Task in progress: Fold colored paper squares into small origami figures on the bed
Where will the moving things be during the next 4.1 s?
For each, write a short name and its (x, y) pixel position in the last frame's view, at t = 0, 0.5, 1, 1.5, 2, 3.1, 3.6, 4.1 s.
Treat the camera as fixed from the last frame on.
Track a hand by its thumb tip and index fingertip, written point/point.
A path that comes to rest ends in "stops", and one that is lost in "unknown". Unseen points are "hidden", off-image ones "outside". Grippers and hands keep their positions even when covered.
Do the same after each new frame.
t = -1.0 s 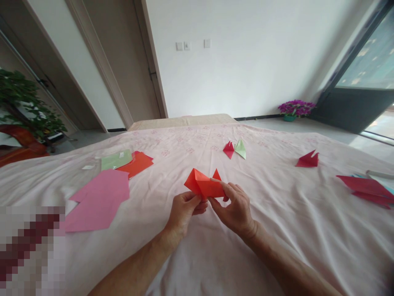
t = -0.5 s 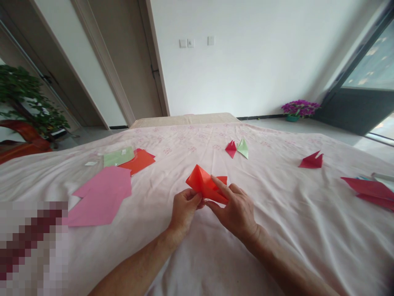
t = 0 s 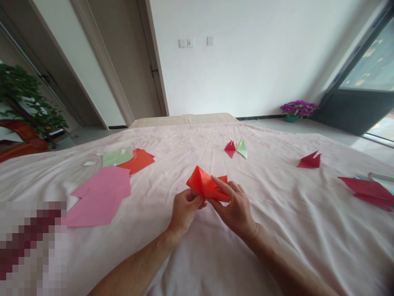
left hand: (207, 192)/(205, 196) (208, 197)/(208, 200) (209, 202)/(212, 203) (218, 205)/(216, 195) (206, 189)/(209, 193) (206, 188)/(204, 194) (208, 191)/(208, 194) (206, 188)/(201, 185)
right hand: (212, 196)/(213, 177) (217, 195)/(220, 174) (215, 197)/(226, 170) (215, 192)/(223, 172) (218, 187)/(221, 173) (206, 194)/(215, 173) (210, 196)/(213, 177) (209, 194)/(214, 184)

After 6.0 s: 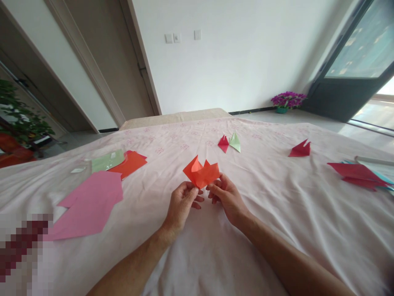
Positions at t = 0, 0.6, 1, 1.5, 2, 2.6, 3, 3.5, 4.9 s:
orange-red folded origami paper: (201, 173) (198, 175) (201, 173) (199, 177) (196, 175) (196, 179) (198, 180) (201, 183) (202, 181)
left hand: (200, 186)/(199, 188) (192, 186)/(189, 189) (191, 180)/(189, 182) (194, 183)/(192, 181) (192, 182)/(192, 183) (193, 182)/(195, 187) (199, 188)/(199, 193) (196, 186)/(194, 192) (204, 201)/(208, 193)
right hand: (209, 184)/(209, 176) (205, 189)/(212, 173) (210, 180)/(214, 174) (207, 183)/(210, 176) (207, 185)/(215, 168) (207, 191)/(211, 170) (203, 193)/(199, 192) (201, 199)/(199, 193) (203, 191)/(212, 168)

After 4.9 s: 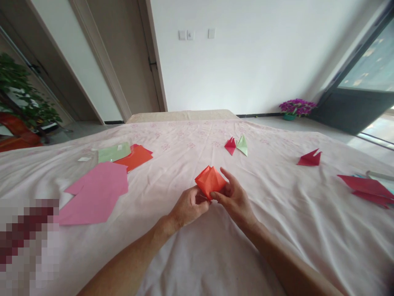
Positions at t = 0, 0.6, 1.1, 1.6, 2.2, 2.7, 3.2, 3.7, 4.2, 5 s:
orange-red folded origami paper: (210, 182) (208, 181) (210, 181) (212, 176) (206, 175) (210, 177) (214, 189) (213, 180) (212, 178) (209, 179)
left hand: (212, 202)/(215, 194) (206, 187)/(213, 196) (210, 189)/(214, 197) (204, 185)/(207, 190) (199, 180)/(197, 179) (205, 183)/(200, 180) (203, 185)/(201, 183) (206, 185)/(202, 182) (209, 186)/(204, 184) (209, 190)/(208, 187)
right hand: (211, 192)/(221, 169) (215, 184)/(217, 174) (217, 190)/(212, 179) (221, 183)/(219, 181) (219, 186)/(216, 181) (216, 199)/(212, 188) (213, 206)/(209, 184) (218, 198)/(211, 190) (219, 186)/(227, 166) (216, 187)/(216, 180)

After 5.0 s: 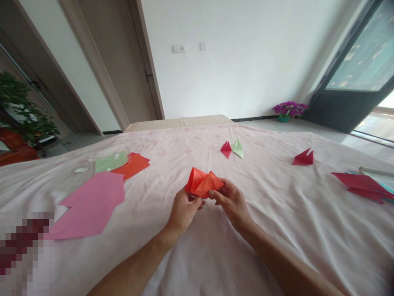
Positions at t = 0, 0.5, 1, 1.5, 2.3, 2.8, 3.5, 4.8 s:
orange-red folded origami paper: (204, 183) (207, 183) (209, 187) (221, 185) (204, 191) (207, 199) stops
right hand: (211, 190)/(211, 183) (209, 190)/(212, 177) (214, 188)/(209, 191) (217, 191)/(214, 187) (215, 195)/(212, 191) (201, 199)/(202, 197) (211, 194)/(210, 195) (211, 193)/(210, 194)

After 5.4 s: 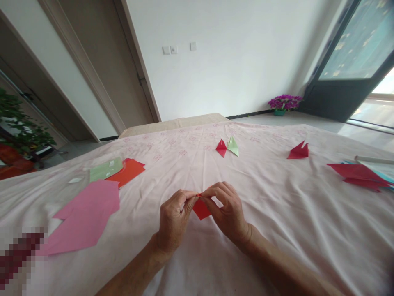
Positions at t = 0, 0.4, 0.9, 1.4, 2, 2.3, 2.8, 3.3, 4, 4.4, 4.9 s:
orange-red folded origami paper: (201, 207) (202, 209) (201, 210) (200, 208) (203, 200) (202, 201) (199, 205) (200, 205) (203, 200) (201, 194) (198, 200)
left hand: (196, 198)/(199, 197) (197, 199)/(199, 198) (196, 197)/(197, 197) (196, 196)/(195, 199) (197, 197)/(197, 195) (195, 196)/(195, 197) (193, 193)/(191, 194) (195, 194)/(195, 194) (197, 195)/(197, 196) (195, 193)/(195, 193) (189, 192)/(186, 192)
right hand: (203, 195)/(204, 198) (204, 196)/(203, 200) (203, 196)/(204, 202) (202, 197)/(203, 201) (203, 197)/(203, 184) (202, 197)/(202, 183) (203, 195)/(205, 197) (203, 194)/(205, 190) (209, 194)/(207, 197) (207, 194)/(206, 195) (209, 197)/(200, 195)

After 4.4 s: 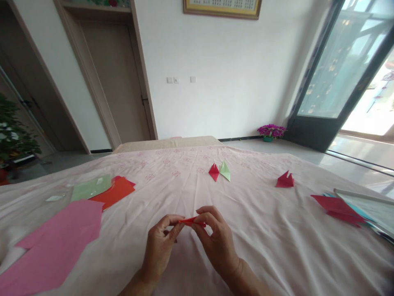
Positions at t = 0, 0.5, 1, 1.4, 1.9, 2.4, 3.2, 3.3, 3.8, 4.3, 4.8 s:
orange-red folded origami paper: (190, 222) (187, 229) (190, 236) (193, 245) (193, 245) (191, 247) (194, 245) (195, 246) (194, 250) (194, 252) (197, 249)
left hand: (184, 221)/(185, 220) (178, 219)/(175, 219) (180, 221)/(180, 225) (187, 223)/(186, 231) (193, 230)/(188, 230) (187, 231)/(188, 231) (190, 227)/(191, 229) (191, 227)/(191, 229) (192, 229)/(190, 233) (192, 230)/(190, 232) (193, 230)/(192, 220)
right hand: (196, 223)/(195, 224) (198, 227)/(189, 225) (201, 224)/(197, 235) (194, 228)/(190, 228) (197, 229)/(196, 234) (195, 230)/(195, 239) (196, 227)/(195, 232) (195, 227)/(195, 232) (196, 229)/(197, 232) (195, 235)/(196, 237) (202, 231)/(199, 234)

